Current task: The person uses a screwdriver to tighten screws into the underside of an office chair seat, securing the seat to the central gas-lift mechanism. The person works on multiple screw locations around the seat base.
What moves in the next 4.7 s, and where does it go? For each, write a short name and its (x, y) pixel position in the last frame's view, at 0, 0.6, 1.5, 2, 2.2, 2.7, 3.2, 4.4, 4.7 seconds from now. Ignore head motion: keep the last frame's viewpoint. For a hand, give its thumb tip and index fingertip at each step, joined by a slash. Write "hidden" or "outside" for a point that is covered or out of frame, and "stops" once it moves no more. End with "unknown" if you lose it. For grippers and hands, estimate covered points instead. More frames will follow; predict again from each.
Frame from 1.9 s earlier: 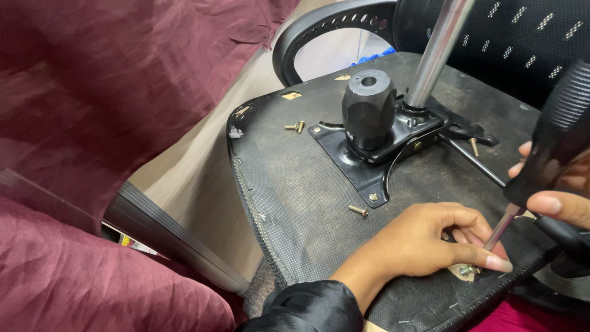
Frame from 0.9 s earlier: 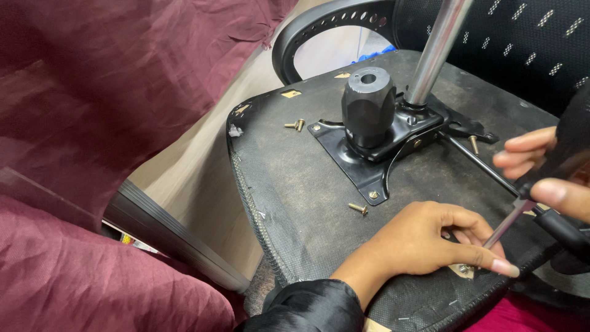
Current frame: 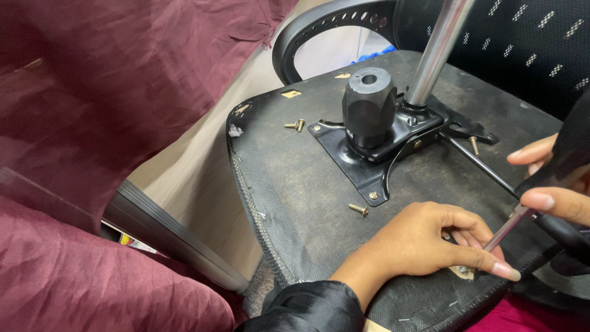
black-handled screwdriver: (551, 175) (557, 177) (555, 174) (542, 165) (544, 163) (547, 162) (547, 165) (558, 168) (546, 159)
left hand: (496, 267)/(488, 260) (498, 270)/(502, 259) (496, 270)/(476, 258) (498, 274)/(478, 257) (495, 266)/(494, 256) (493, 263)/(487, 256) (502, 270)/(478, 257) (496, 270)/(487, 263) (494, 273)/(469, 261)
right hand: (526, 200)/(524, 169) (553, 188)/(521, 136) (549, 184)/(527, 135) (528, 198)/(530, 155) (536, 194)/(527, 152) (524, 190)/(518, 165) (529, 189)/(513, 149) (520, 182)/(523, 157) (529, 178)/(528, 125)

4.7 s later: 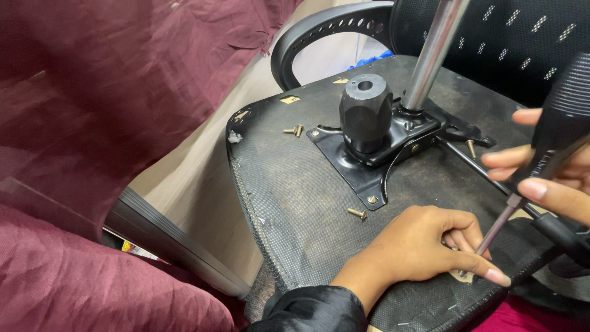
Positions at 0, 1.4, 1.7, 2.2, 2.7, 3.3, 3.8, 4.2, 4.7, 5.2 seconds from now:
black-handled screwdriver: (541, 161) (552, 167) (548, 166) (548, 176) (547, 174) (549, 173) (559, 189) (550, 182) (557, 185) (553, 180)
left hand: (491, 275)/(466, 264) (492, 264)/(499, 263) (494, 265)/(490, 262) (493, 272)/(481, 266) (492, 278)/(478, 266) (480, 272)/(483, 262) (490, 278)/(463, 261) (492, 277)/(469, 262) (489, 265)/(484, 257) (496, 270)/(470, 251)
right hand: (525, 181)/(522, 129) (526, 185)/(534, 147) (522, 182)/(518, 138) (518, 206)/(518, 170) (542, 196)/(519, 154) (522, 194)/(518, 166) (558, 189)/(537, 162) (530, 196)/(524, 154) (535, 188)/(520, 146) (533, 189)/(525, 158)

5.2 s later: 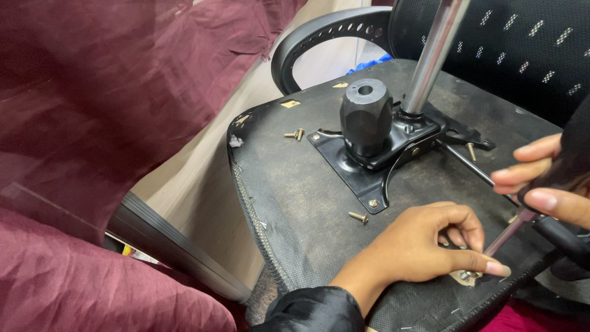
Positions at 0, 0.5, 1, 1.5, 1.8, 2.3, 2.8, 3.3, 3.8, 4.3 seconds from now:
black-handled screwdriver: (553, 183) (554, 184) (544, 174) (547, 178) (548, 180) (552, 182) (548, 183) (560, 189) (542, 171) (539, 169)
left hand: (498, 273)/(472, 254) (492, 268)/(492, 261) (490, 266)/(485, 261) (491, 271)/(480, 260) (490, 278)/(496, 270) (486, 275)/(483, 269) (493, 276)/(476, 264) (483, 270)/(487, 266) (485, 273)/(464, 265) (493, 268)/(492, 262)
right hand: (533, 192)/(525, 160) (528, 189)/(519, 168) (526, 198)/(534, 123) (520, 201)/(516, 167) (529, 202)/(517, 153) (539, 182)/(517, 152) (549, 205)/(526, 145) (524, 187)/(527, 160) (516, 194)/(511, 151) (540, 188)/(517, 140)

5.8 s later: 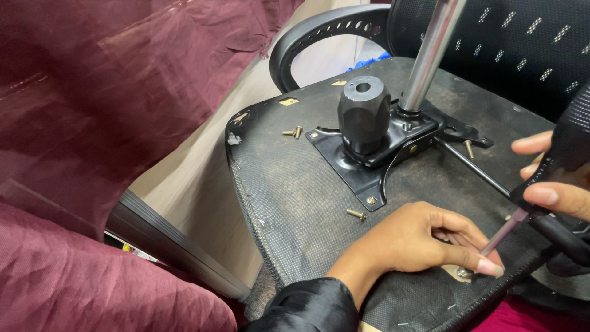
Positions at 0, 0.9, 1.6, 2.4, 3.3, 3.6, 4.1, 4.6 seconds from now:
black-handled screwdriver: (549, 177) (551, 179) (551, 183) (549, 188) (533, 170) (542, 180) (549, 185) (545, 181)
left hand: (486, 269)/(486, 263) (489, 321)/(472, 287) (491, 283)/(484, 271) (486, 282)/(472, 263) (484, 275)/(478, 264) (487, 281)/(471, 268) (485, 280)/(469, 263) (486, 272)/(490, 265)
right hand: (533, 194)/(530, 159) (534, 167)/(543, 142) (529, 188)/(537, 151) (532, 178)/(544, 156) (522, 201)/(521, 133) (528, 200)/(530, 163) (526, 204)/(535, 164) (538, 195)/(522, 158)

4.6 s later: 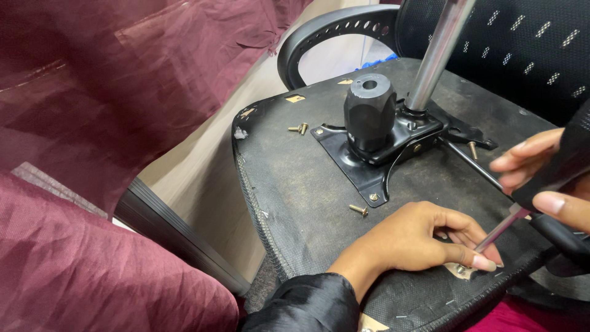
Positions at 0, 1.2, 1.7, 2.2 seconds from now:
black-handled screwdriver: (548, 182) (544, 172) (552, 190) (549, 225)
left hand: (485, 267)/(489, 260) (488, 268)/(490, 258) (481, 263)/(476, 256) (480, 272)/(464, 251)
right hand: (540, 195)/(525, 158) (542, 184)/(525, 122) (533, 185)/(517, 152) (524, 201)/(504, 185)

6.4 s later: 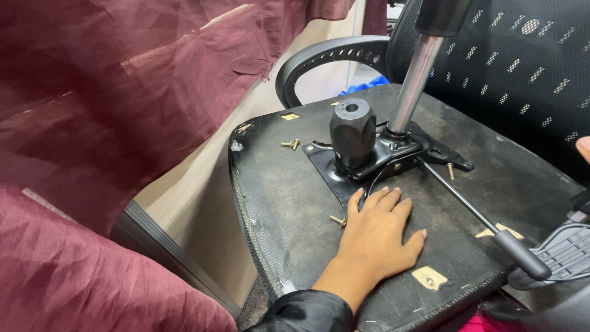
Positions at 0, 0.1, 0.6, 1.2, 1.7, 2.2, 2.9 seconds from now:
black-handled screwdriver: (581, 201) (581, 199) (571, 198) (545, 201) (527, 198) (535, 190) (558, 253)
black office chair: (392, 180) (393, 180) (392, 178) (382, 161) (390, 162) (391, 166) (393, 166)
left hand: (422, 237)/(406, 202) (422, 236)/(407, 204) (409, 227)/(402, 201) (383, 204)/(384, 171) (356, 181)/(358, 156) (343, 171)/(341, 155) (333, 161)/(328, 151)
right hand: (551, 162)/(560, 184) (551, 160)/(560, 182) (541, 156)/(554, 182) (525, 171)/(549, 205) (490, 196)/(513, 231) (514, 165)/(528, 187) (513, 240)/(530, 260)

